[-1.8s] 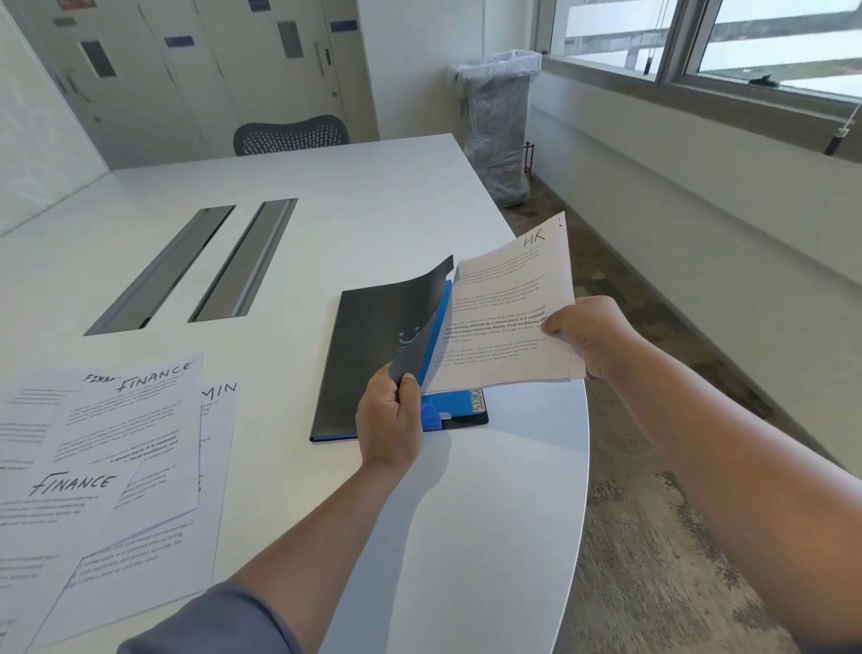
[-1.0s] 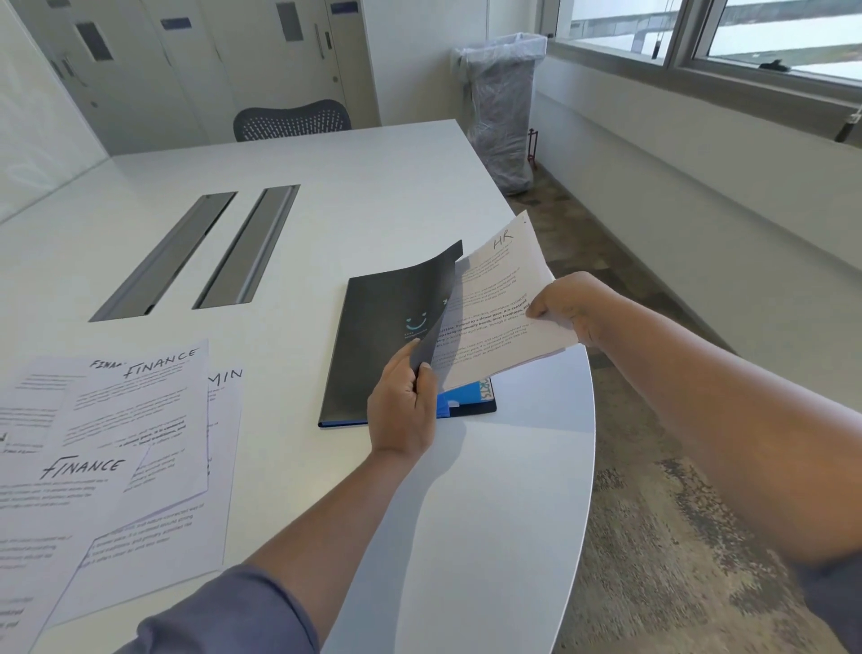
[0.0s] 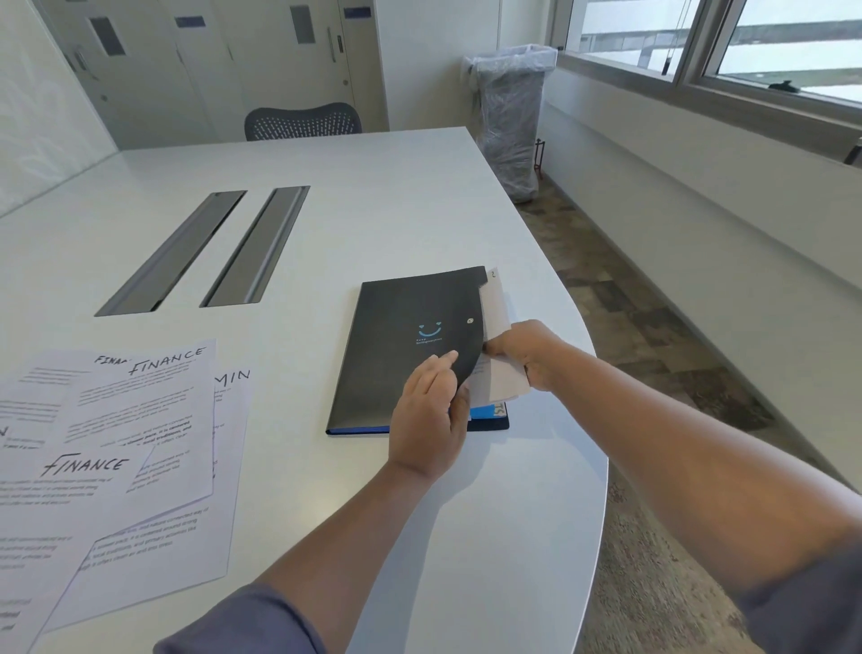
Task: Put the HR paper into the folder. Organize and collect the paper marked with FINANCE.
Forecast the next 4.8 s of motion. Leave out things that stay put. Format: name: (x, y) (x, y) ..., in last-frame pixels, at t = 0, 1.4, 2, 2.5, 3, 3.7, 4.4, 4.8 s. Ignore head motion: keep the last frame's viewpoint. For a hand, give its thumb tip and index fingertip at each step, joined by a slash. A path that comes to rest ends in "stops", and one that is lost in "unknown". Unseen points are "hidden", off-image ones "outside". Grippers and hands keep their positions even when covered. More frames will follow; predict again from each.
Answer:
FINANCE paper with hooked F: (54, 533) (54, 533) (54, 533) (54, 533) (54, 533) outside outside outside
left hand: (462, 381)/(452, 393) (462, 405)/(452, 411) (426, 442)/(394, 400) (421, 447)/(392, 397) (229, 602)/(239, 525) outside outside outside
right hand: (482, 346)/(501, 343) (492, 368)/(483, 361) (471, 369)/(477, 344) (459, 383)/(480, 341) (246, 537)/(272, 483) outside outside outside

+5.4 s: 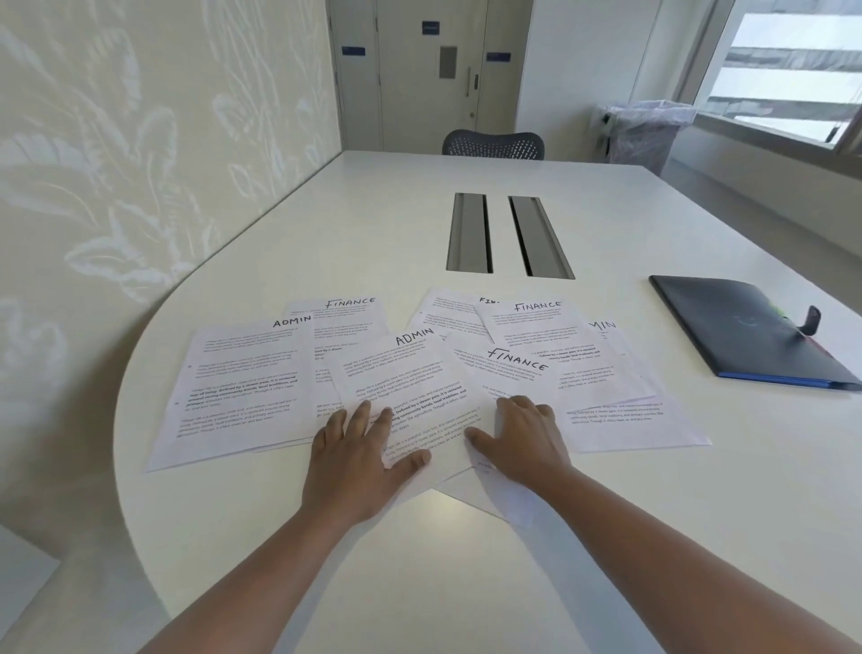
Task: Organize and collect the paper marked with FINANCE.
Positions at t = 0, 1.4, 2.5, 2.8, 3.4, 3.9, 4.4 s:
FINANCE paper with hooked F: (512, 391) (512, 391) (537, 384) (538, 364) (567, 434) stops
ADMIN paper: (636, 411) (636, 411) (614, 402) (626, 405) (697, 370) (702, 376) (678, 373)
left hand: (422, 450)/(384, 404) (423, 451)/(383, 406) (547, 447)/(521, 399) (573, 414)/(548, 375) (564, 410)/(549, 384) stops
right hand: (470, 428)/(498, 423) (453, 427)/(487, 410) (628, 410)/(652, 392) (627, 402)/(660, 388) (710, 385)/(712, 392) (728, 397)/(723, 383) (610, 364)/(627, 373)

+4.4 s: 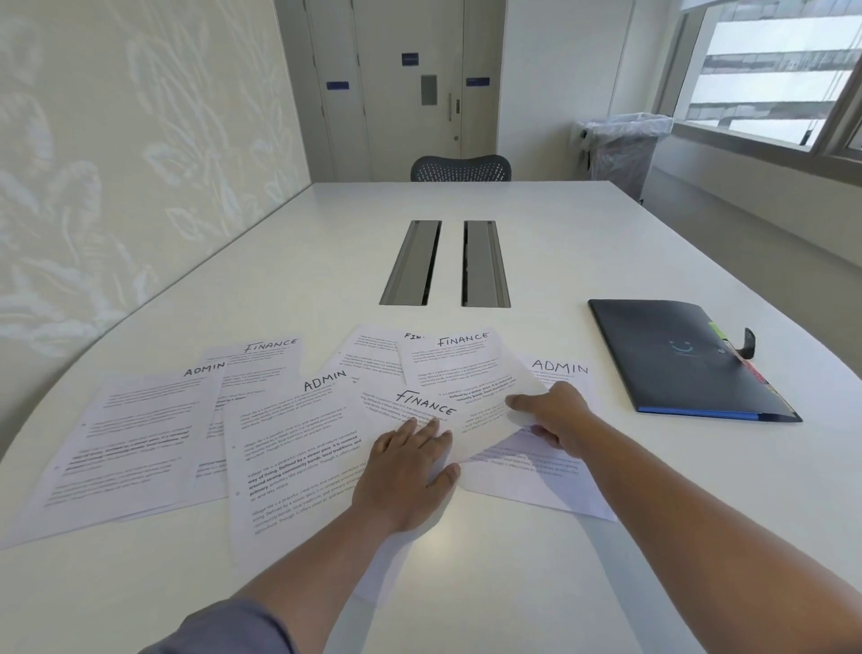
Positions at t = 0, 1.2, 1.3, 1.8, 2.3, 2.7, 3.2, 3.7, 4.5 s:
FINANCE paper with thin lettering: (471, 384) (584, 295) (562, 297) (461, 358) (454, 364) (461, 357) (476, 347) (523, 323) (454, 379)
FINANCE paper with bold lettering: (373, 355) (373, 355) (373, 355) (383, 356) (386, 351) (379, 326) (335, 246) (342, 314) (355, 417)
ADMIN paper: (294, 463) (355, 487) (356, 491) (297, 591) stops
left hand: (453, 463)/(448, 429) (349, 421)/(334, 397) (343, 423)/(330, 405) (352, 377)/(330, 375) (357, 384)/(349, 377) (356, 349)/(350, 340) (274, 237)/(280, 239) (272, 319)/(279, 325) (300, 429)/(306, 420)
right hand: (511, 406)/(532, 414) (597, 379)/(587, 375) (568, 378)/(559, 375) (501, 402)/(487, 402) (495, 405)/(480, 406) (501, 405)/(487, 405) (512, 403)/(499, 397) (553, 403)/(544, 393) (448, 493)/(439, 482)

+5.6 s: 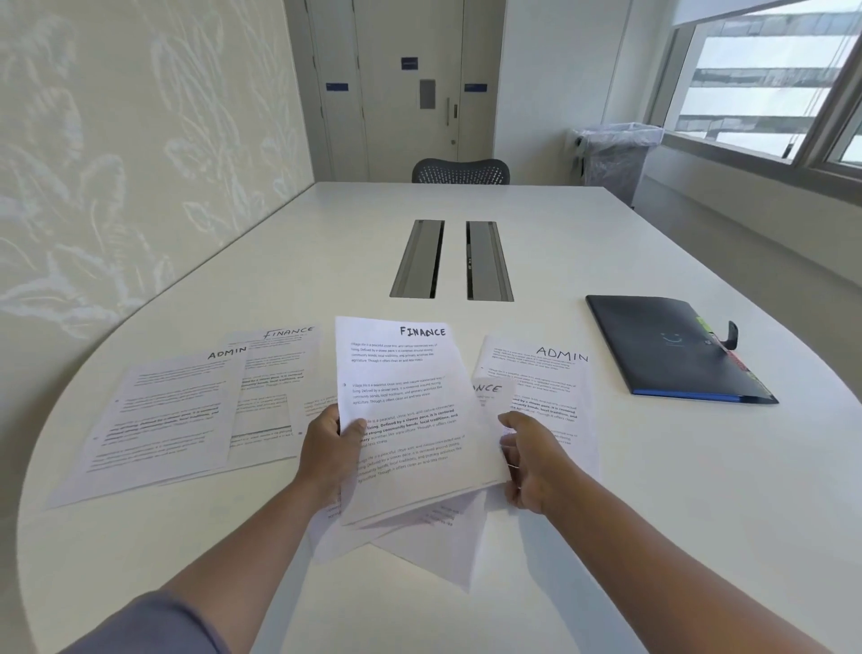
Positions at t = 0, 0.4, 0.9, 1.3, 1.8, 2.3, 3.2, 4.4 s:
FINANCE paper with thin lettering: (488, 452) (491, 459) hidden hidden hidden hidden hidden (472, 291)
FINANCE paper with bold lettering: (408, 418) (409, 421) (406, 419) (411, 419) (394, 413) (332, 340) (421, 429) (418, 422)
FINANCE paper with hooked F: (451, 533) (468, 512) (519, 397) (561, 361) (547, 365) (548, 364) (520, 394) (549, 339)
left hand: (359, 419)/(363, 413) (359, 420)/(364, 415) (358, 420)/(362, 412) (359, 421)/(365, 414) (356, 421)/(362, 411) (271, 348)/(278, 343) (366, 430)/(370, 410) (373, 422)/(373, 407)
right hand: (498, 426)/(495, 440) (505, 460)/(508, 450) (577, 375)/(564, 390) (631, 320)/(615, 334) (612, 344)/(601, 354) (610, 347)/(596, 350) (512, 402)/(498, 407) (513, 386)/(507, 385)

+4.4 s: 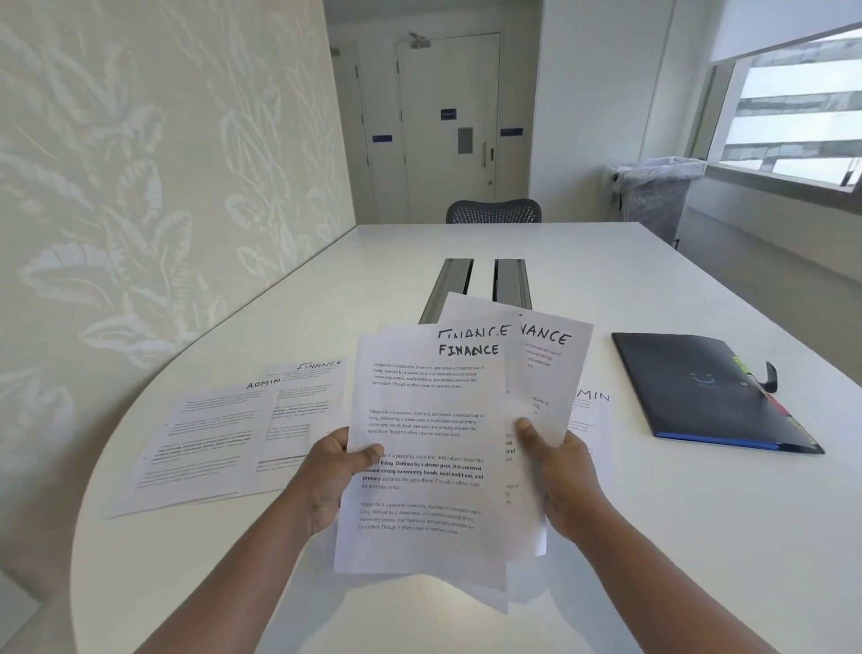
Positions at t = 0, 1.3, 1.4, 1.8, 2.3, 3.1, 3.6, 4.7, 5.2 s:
FINANCE paper with thin lettering: (478, 330) (527, 357) (527, 358) (506, 346) (459, 302) hidden hidden hidden hidden
FINANCE paper with bold lettering: (424, 456) (467, 502) (473, 505) (476, 482) (459, 424) (488, 415) (461, 377) (448, 379) (450, 383)
FINANCE paper with hooked F: (545, 378) (584, 352) (587, 353) (575, 343) (525, 277) hidden hidden hidden hidden
left hand: (383, 453)/(384, 439) (422, 483)/(420, 463) (428, 490)/(426, 467) (420, 478)/(416, 459) (419, 434)/(406, 413) (383, 466)/(374, 464) (366, 488)/(342, 455) (326, 451)/(325, 454) (329, 451)/(325, 446)
right hand: (517, 423)/(513, 422) (567, 425)/(557, 418) (569, 425)/(556, 417) (554, 432)/(542, 412) (525, 407)/(520, 393) (527, 467)/(516, 461) (478, 434)/(471, 431) (456, 425)/(452, 421) (456, 425)/(453, 421)

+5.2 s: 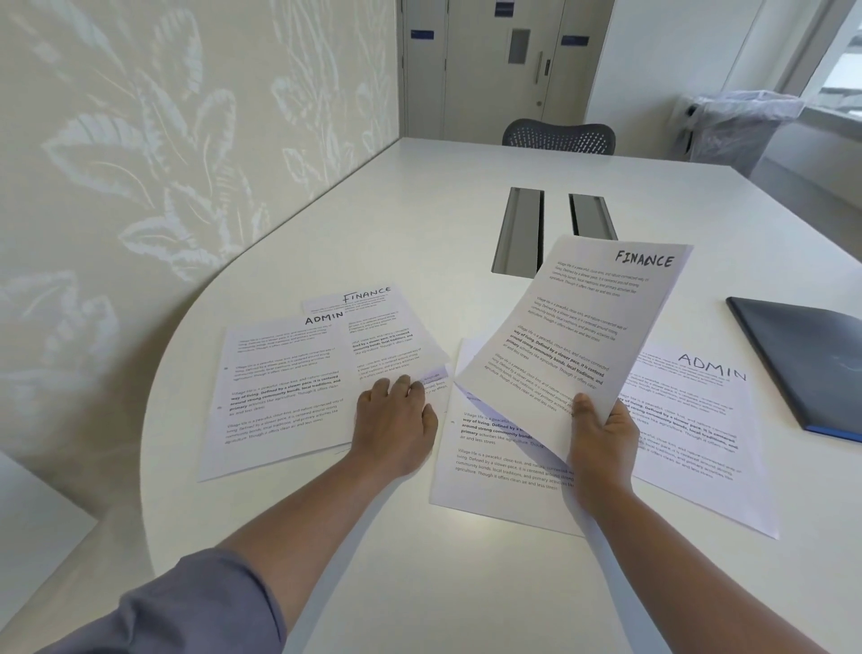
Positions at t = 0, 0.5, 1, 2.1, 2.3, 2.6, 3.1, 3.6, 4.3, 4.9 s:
FINANCE paper with bold lettering: (579, 344) (576, 343) (573, 337) (657, 399) (662, 412) (723, 395) (672, 406) (675, 410) (676, 401) (647, 420)
FINANCE paper with large F: (387, 344) (391, 302) (456, 357) (580, 427) (590, 446) (638, 421) (579, 435) (592, 428) (596, 421) (576, 470)
left hand: (424, 407)/(410, 397) (428, 402)/(404, 348) (455, 426)/(484, 400) (545, 520)/(596, 510) (555, 528)/(602, 517) (575, 542)/(545, 467) (499, 501)/(490, 460) (508, 493)/(487, 439) (526, 497)/(481, 433) (508, 502)/(510, 485)
right hand: (585, 396)/(578, 389) (585, 396)/(577, 391) (579, 396)/(570, 390) (663, 482)/(635, 473) (664, 518)/(638, 475) (683, 503)/(668, 470) (681, 506)/(658, 494) (671, 508)/(646, 490) (673, 506)/(653, 487) (663, 530)/(647, 527)

